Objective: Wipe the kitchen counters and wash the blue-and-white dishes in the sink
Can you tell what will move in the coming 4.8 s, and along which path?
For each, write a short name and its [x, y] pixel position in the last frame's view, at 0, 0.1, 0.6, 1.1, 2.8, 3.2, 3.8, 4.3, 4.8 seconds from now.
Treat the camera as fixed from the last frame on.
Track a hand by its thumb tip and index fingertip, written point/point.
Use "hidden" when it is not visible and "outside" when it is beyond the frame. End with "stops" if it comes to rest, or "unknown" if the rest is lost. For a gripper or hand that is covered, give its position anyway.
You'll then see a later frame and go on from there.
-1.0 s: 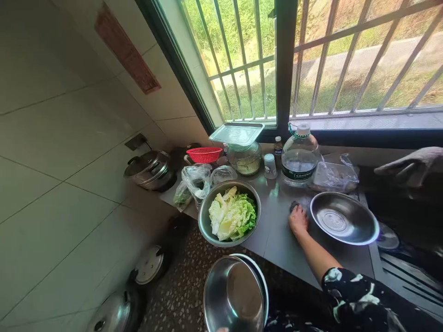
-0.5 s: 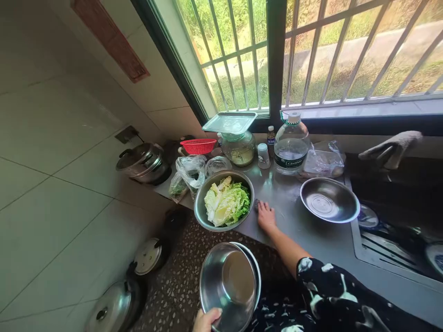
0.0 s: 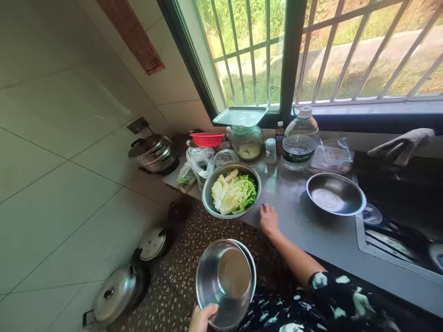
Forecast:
stack of deep steel bowls: [226, 282] [227, 284] [237, 274] [268, 236] [272, 175] stops
shallow steel bowl: [336, 195] [336, 195] [336, 195] [336, 195] [329, 182] [308, 174] [327, 188] [331, 190] [323, 191]
dark gray wiping cloth: [293, 210] [303, 214] [344, 231] [285, 200] hidden hidden hidden hidden hidden
left hand: [219, 306]/[215, 304] [221, 305]/[218, 303] [229, 295]/[227, 290] [263, 254]/[262, 248] [308, 195]/[309, 196] [291, 194]/[292, 196] [310, 207]/[312, 208] [310, 206]/[311, 207] [306, 205]/[307, 205]
right hand: [266, 215]/[261, 207] [256, 222]/[251, 214] [345, 244]/[340, 231] [285, 212]/[279, 203] [342, 217]/[335, 210] [291, 210]/[284, 207] [381, 202]/[375, 196] [338, 189]/[328, 185] [335, 216]/[329, 212]

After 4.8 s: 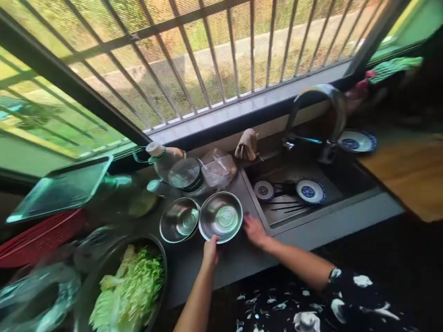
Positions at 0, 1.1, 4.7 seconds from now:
left hand: [220, 235]/[220, 234] [295, 204]/[292, 204] [301, 169]/[307, 173]
right hand: [245, 224]/[241, 221] [336, 169]/[326, 166] [300, 172]/[299, 172]

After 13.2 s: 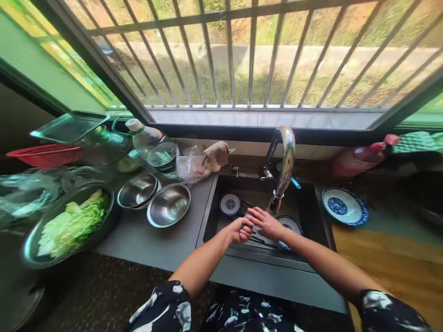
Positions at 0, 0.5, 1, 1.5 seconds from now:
dark gray wiping cloth: [246, 229] [251, 221] [254, 215] [251, 230]
left hand: [252, 228]/[245, 228] [264, 248]/[256, 241] [253, 218]/[253, 213] [246, 236]/[246, 227]
right hand: [259, 229]/[248, 217] [255, 229]/[257, 230] unknown

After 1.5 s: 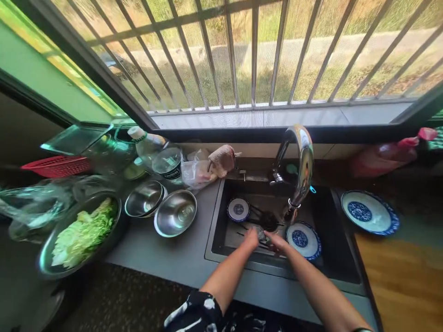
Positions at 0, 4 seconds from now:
dark gray wiping cloth: [262, 237] [326, 156]
left hand: [258, 244]/[257, 234] [263, 213]/[264, 215]
right hand: [267, 235]/[263, 238] [265, 227]/[263, 225]

